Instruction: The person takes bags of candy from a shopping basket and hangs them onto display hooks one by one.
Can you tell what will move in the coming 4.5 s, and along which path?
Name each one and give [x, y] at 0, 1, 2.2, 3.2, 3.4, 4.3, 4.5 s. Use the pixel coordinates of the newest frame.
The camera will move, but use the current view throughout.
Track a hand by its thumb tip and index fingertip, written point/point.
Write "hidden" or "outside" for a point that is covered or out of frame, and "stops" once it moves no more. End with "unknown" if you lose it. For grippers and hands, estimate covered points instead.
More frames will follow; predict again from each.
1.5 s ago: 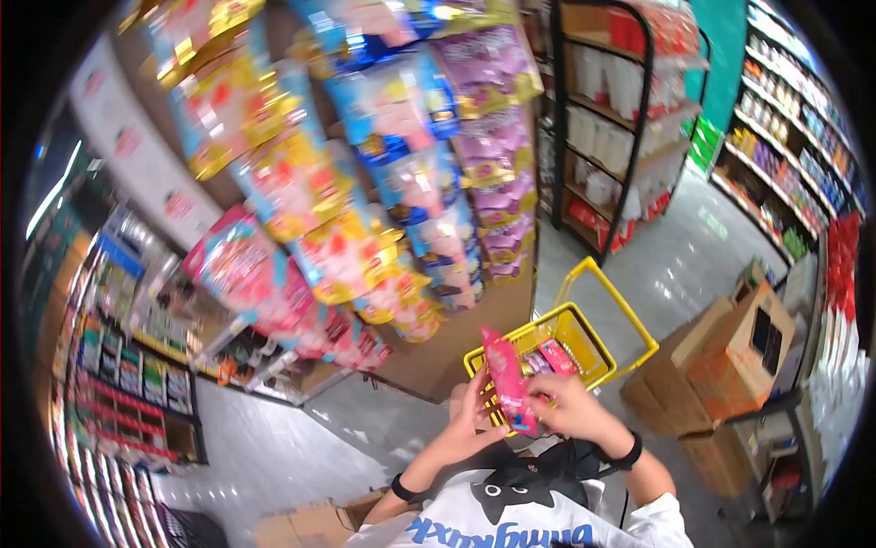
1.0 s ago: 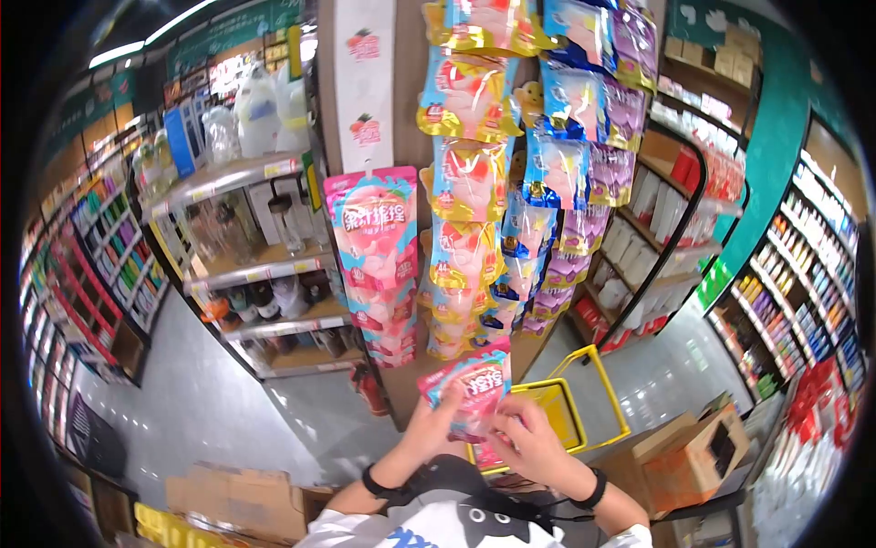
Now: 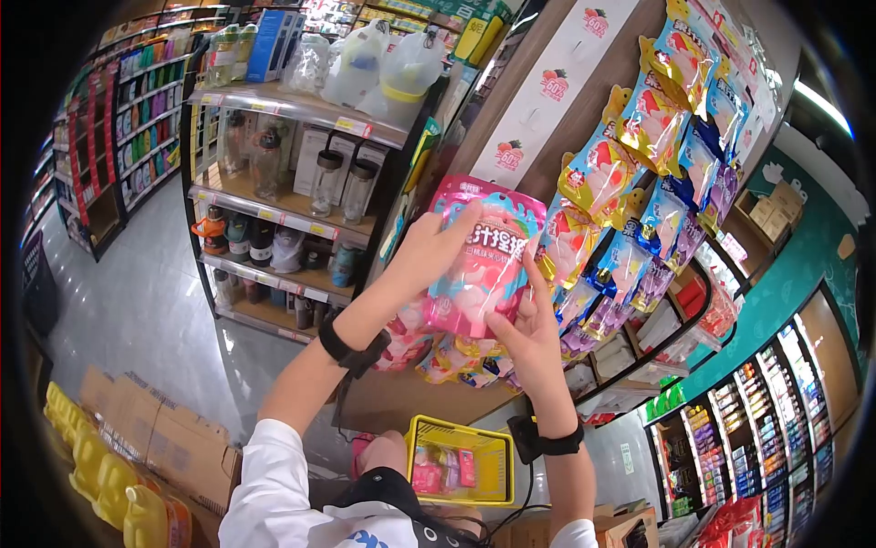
pink and blue candy bag: [482, 263] [473, 246] [476, 255] stops
pink and blue candy bag: [427, 477] [427, 477] [427, 477] [427, 477] [427, 477] [431, 471] [452, 467]
left hand: [473, 209]/[456, 248] [467, 196]/[450, 234] [374, 409]/[378, 414] [451, 475]/[446, 475] [439, 479]/[435, 477] [418, 468]/[413, 467] [439, 465]/[437, 465]
right hand: [488, 320]/[522, 257] [485, 290]/[511, 240] [543, 473]/[539, 467] [500, 477]/[495, 475] [475, 474]/[469, 472] [440, 473]/[438, 477] [464, 465]/[460, 474]

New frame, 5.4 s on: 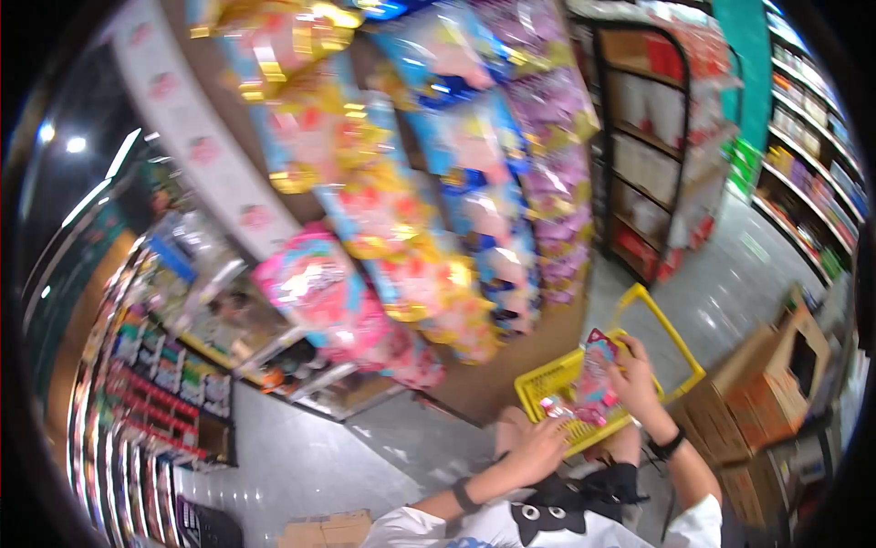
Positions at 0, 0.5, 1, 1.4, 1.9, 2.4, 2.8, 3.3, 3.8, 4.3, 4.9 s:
pink and blue candy bag: [595, 377] [572, 337] [404, 315] [274, 253] [271, 211] [270, 213] [268, 233] [267, 245] stops
left hand: [563, 445]/[568, 433] [519, 432]/[496, 378] [425, 392]/[409, 340] [274, 291]/[275, 278] [266, 238]/[282, 248] [260, 245]/[281, 254] [257, 269]/[273, 279] [302, 390]/[308, 392] [577, 374]/[569, 376] [610, 393]/[609, 390] [601, 407]/[603, 404]
right hand: [611, 365]/[614, 367] [628, 333]/[636, 321] [415, 275]/[424, 276] [245, 190]/[264, 181] [250, 154]/[268, 146] [252, 151]/[279, 149] [255, 171]/[283, 162] [503, 401]/[494, 395] [658, 384]/[658, 384] [634, 388]/[631, 391] [619, 391]/[616, 390]

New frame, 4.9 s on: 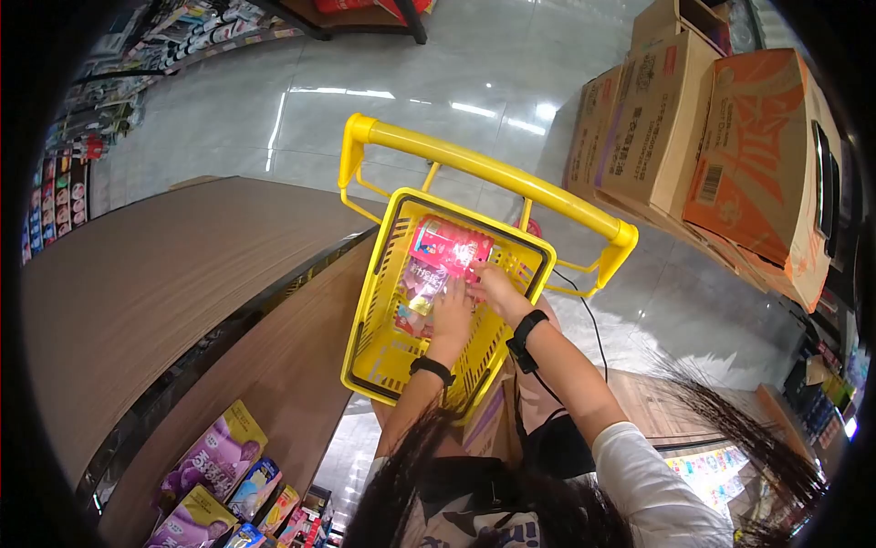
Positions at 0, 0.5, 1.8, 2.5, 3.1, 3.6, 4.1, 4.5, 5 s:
pink and blue candy bag: [452, 247] [451, 247] outside hidden hidden hidden hidden hidden hidden
left hand: [466, 309]/[466, 295] [463, 319]/[458, 300] outside unknown
right hand: [474, 268]/[469, 265] [470, 258]/[468, 259] outside unknown

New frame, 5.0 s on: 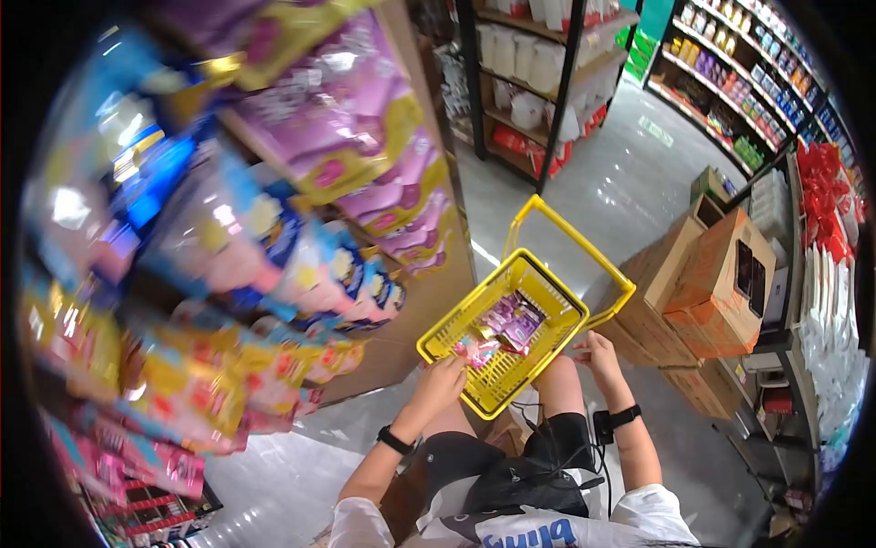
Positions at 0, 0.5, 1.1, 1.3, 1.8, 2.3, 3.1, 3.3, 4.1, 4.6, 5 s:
pink and blue candy bag: hidden hidden hidden hidden [528, 324] [545, 320] [263, 466] hidden hidden hidden hidden
pink and blue candy bag: [476, 351] [476, 351] [474, 353] [475, 350] [474, 353] [485, 360] [488, 369] stops
left hand: [465, 372]/[465, 365] [490, 354]/[488, 356] [470, 357]/[472, 357] [476, 352]/[477, 353] [475, 355]/[478, 358] [474, 354]/[471, 360] outside/[258, 524] unknown
right hand: [589, 332]/[579, 339] [525, 349]/[522, 347] [521, 338]/[517, 342] [517, 346]/[515, 348] [522, 325]/[522, 327] [555, 330]/[549, 329] outside unknown

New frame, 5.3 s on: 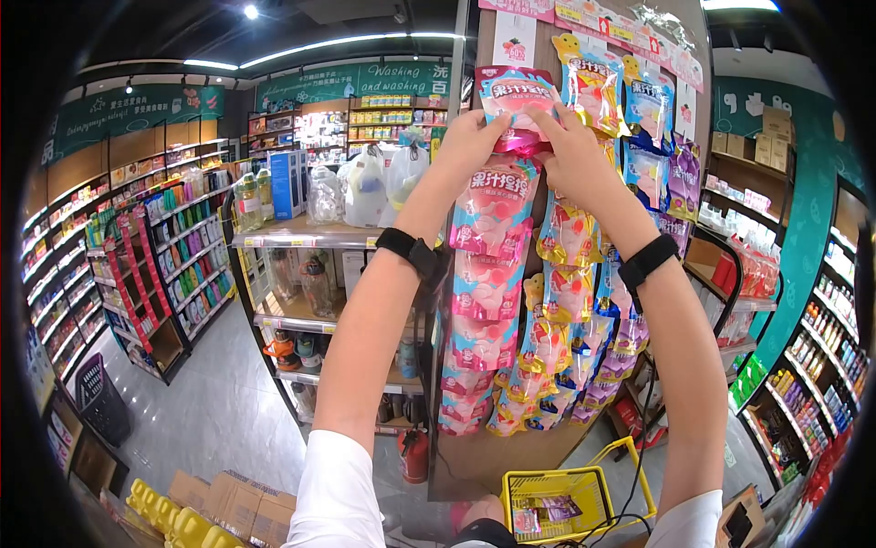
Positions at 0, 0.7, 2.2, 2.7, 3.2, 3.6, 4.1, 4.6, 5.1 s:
pink and blue candy bag: [519, 110] [519, 112] [502, 140] [502, 140] [502, 140] [502, 140] hidden hidden hidden
left hand: [506, 117]/[511, 124] [510, 118]/[515, 127] [443, 295]/[446, 293] [490, 529]/[485, 512] [498, 519]/[490, 507] [457, 528]/[452, 523] [423, 537]/[419, 537] [431, 543]/[425, 543] [434, 545]/[428, 544]
right hand: [551, 153]/[529, 108] [554, 153]/[535, 109] [581, 487]/[562, 471] outside outside outside outside outside outside

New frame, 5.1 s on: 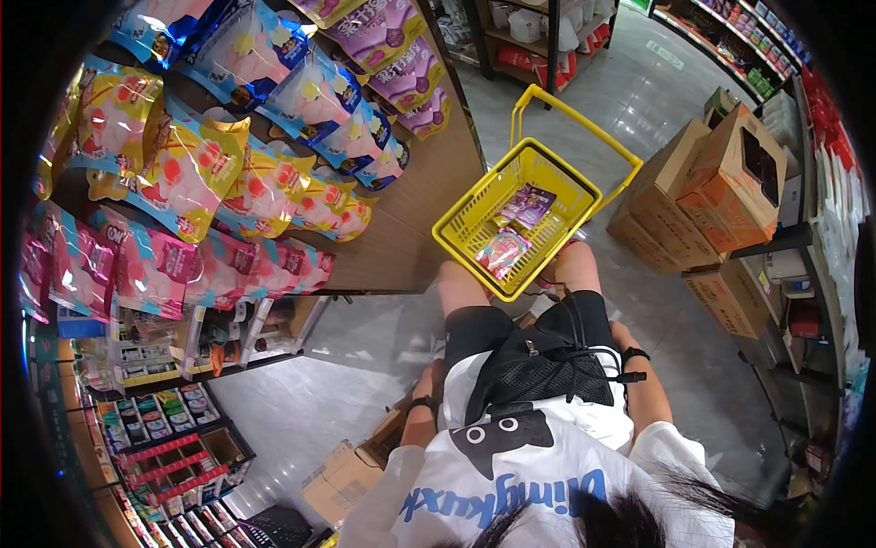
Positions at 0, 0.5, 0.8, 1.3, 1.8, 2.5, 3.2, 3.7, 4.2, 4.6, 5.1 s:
left hand: [449, 364]/[446, 363] [450, 367]/[446, 365] [449, 371]/[444, 368] [443, 373]/[444, 373] [436, 374]/[435, 374] [478, 287]/[476, 275] [624, 353]/[627, 337] [696, 390]/[708, 383] [691, 446]/[697, 438] [428, 335]/[426, 329] [451, 329]/[455, 321]
right hand: [604, 329]/[605, 329] [604, 329]/[606, 330] [602, 307]/[608, 301] [639, 144]/[636, 134] [736, 159]/[728, 158] [650, 375]/[656, 366] [603, 406]/[612, 396] [615, 376]/[623, 369] [644, 266]/[648, 267] [649, 336]/[649, 331] [656, 378]/[658, 376]

